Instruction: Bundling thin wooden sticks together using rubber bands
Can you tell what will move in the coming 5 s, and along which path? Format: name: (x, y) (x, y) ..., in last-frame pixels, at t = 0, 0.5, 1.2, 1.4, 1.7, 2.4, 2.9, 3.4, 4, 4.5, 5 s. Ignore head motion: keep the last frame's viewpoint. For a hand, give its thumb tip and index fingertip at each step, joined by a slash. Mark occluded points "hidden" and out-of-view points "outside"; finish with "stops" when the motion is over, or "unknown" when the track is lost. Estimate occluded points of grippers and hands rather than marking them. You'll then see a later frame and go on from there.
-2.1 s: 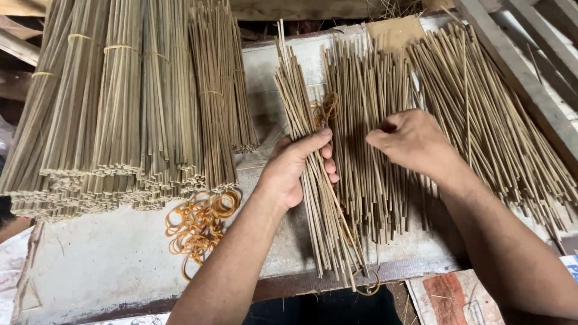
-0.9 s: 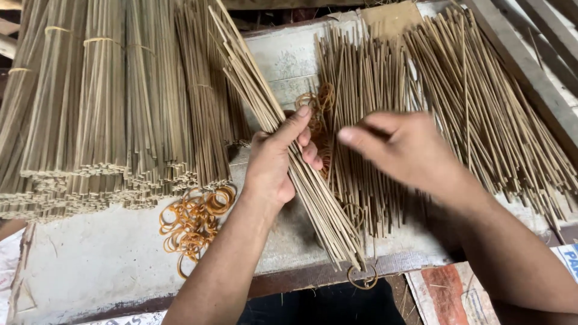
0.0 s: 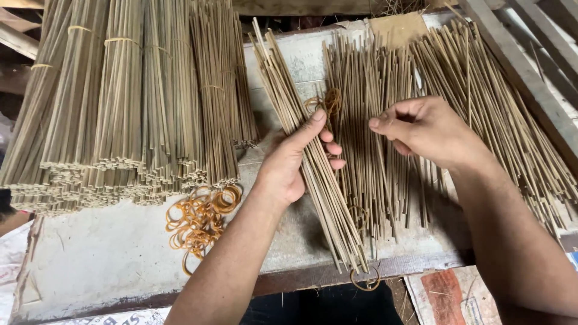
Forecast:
bundle of thin wooden sticks: (309, 153) (312, 155) (314, 153) (318, 156) (312, 156) (311, 154) (309, 154) (310, 152) (290, 142) (287, 137) (308, 153)
left hand: (324, 112)/(326, 131) (332, 129)/(326, 130) (334, 117)/(331, 134) (342, 127)/(337, 140) (333, 122)/(329, 138) (321, 115)/(325, 126) (329, 123)/(323, 134) (328, 118)/(325, 131) (300, 102)/(300, 122) (297, 105)/(302, 106) (321, 122)/(322, 121)
right hand: (377, 123)/(382, 140) (367, 149)/(391, 140) (361, 140)/(361, 154) (347, 143)/(353, 165) (374, 125)/(378, 134) (368, 134)/(372, 149) (372, 140)/(379, 151) (379, 127)/(381, 142) (364, 194)/(344, 177) (368, 153)/(366, 165) (378, 133)/(371, 140)

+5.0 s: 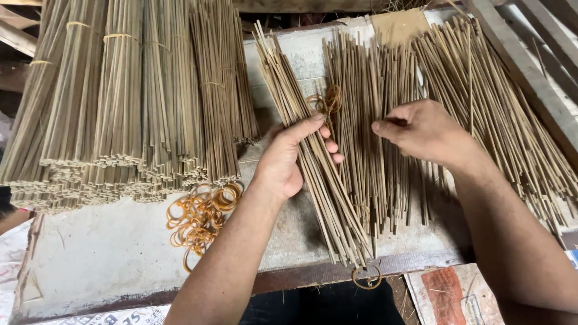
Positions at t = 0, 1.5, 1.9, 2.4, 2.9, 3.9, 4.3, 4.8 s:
bundle of thin wooden sticks: (309, 150) (317, 153) (314, 153) (312, 151) (317, 156) (311, 154) (321, 158) (313, 153)
left hand: (323, 119)/(324, 118) (328, 113)/(336, 122) (334, 127)/(329, 129) (328, 124)/(323, 127) (341, 130)/(334, 130) (329, 122)/(328, 126) (343, 134)/(336, 135) (334, 123)/(326, 127)
right hand: (379, 130)/(372, 137) (369, 139)/(371, 150) (363, 140)/(380, 145) (386, 131)/(381, 140) (361, 135)/(367, 152) (378, 132)/(381, 145) (373, 113)/(374, 138) (378, 144)/(378, 148)

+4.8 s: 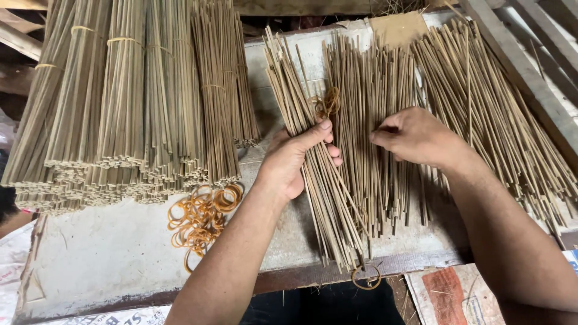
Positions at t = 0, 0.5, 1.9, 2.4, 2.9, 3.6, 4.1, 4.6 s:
bundle of thin wooden sticks: (312, 153) (324, 157) (314, 155) (319, 156) (316, 156) (323, 157) (316, 158) (318, 157)
left hand: (333, 124)/(326, 128) (337, 132)/(331, 141) (332, 127)/(326, 130) (324, 120)/(321, 132) (338, 129)/(329, 133) (335, 121)/(328, 128) (339, 132)/(328, 132) (338, 124)/(331, 134)
right hand: (377, 145)/(377, 149) (362, 134)/(368, 155) (366, 145)/(370, 146) (364, 148)/(363, 156) (360, 144)/(369, 152) (358, 176)/(354, 183) (365, 146)/(369, 150) (375, 138)/(372, 147)

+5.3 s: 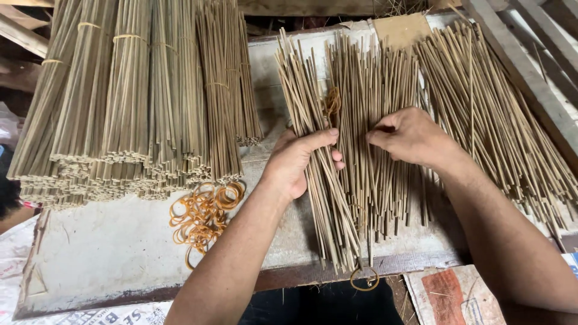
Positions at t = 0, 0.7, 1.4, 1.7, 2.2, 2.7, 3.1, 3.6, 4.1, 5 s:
right hand: (370, 140)/(370, 143) (365, 132)/(373, 146) (377, 134)/(375, 140) (358, 150)/(368, 162) (366, 148)/(365, 150) (365, 148)/(368, 147) (375, 136)/(382, 140) (359, 147)/(365, 157) (368, 154)/(374, 155) (345, 153)/(354, 169)

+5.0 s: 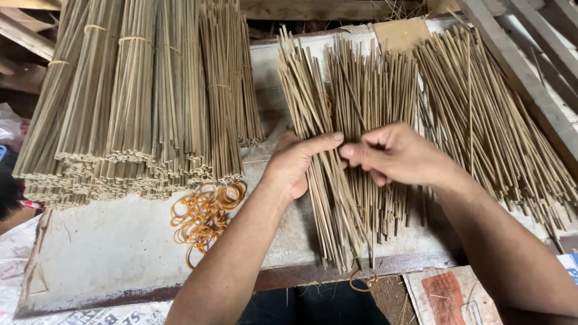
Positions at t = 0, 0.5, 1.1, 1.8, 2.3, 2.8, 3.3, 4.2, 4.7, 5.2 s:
bundle of thin wooden sticks: (321, 155) (311, 150) (297, 144) (290, 144) (298, 147) (293, 143) (295, 138) (257, 147) (247, 179) (266, 172)
left hand: (344, 140)/(330, 135) (344, 132)/(326, 137) (314, 120)/(315, 118) (304, 123)/(311, 119) (309, 126)/(316, 117) (309, 127)/(309, 117) (317, 128)/(315, 111) (335, 187)/(313, 183) (326, 286)/(329, 238) (333, 235)/(324, 208)
right hand: (345, 153)/(354, 169) (372, 124)/(374, 137) (364, 302)/(353, 258) (357, 287)/(359, 280) (359, 290)/(356, 274) (358, 233)/(357, 226) (335, 185)/(343, 161) (256, 228)/(263, 223) (243, 273)/(279, 161) (242, 254)/(254, 189)

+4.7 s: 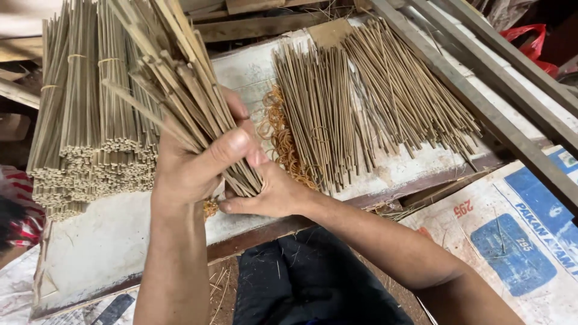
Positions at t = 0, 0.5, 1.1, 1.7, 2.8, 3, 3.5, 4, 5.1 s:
bundle of thin wooden sticks: (206, 117) (222, 121) (240, 118) (182, 225) (168, 228) (167, 228) (174, 224) (178, 224) (198, 206)
orange rubber band: hidden hidden hidden hidden hidden hidden (226, 192) (225, 163) (227, 181)
left hand: (248, 138)/(249, 118) (260, 129)/(257, 123) (268, 144)/(258, 136) (240, 200)/(235, 170) (186, 226)/(183, 228) (184, 222)/(181, 225) (195, 216)/(188, 222) (200, 214)/(194, 214) (223, 188)/(221, 195)
right hand: (222, 209)/(237, 124) (221, 202)/(223, 153) (227, 209)/(226, 183) (282, 179)/(270, 170) (228, 188)/(231, 184) (220, 184)/(221, 181) (220, 186)/(219, 181) (227, 154)/(229, 160) (223, 174)/(226, 180)

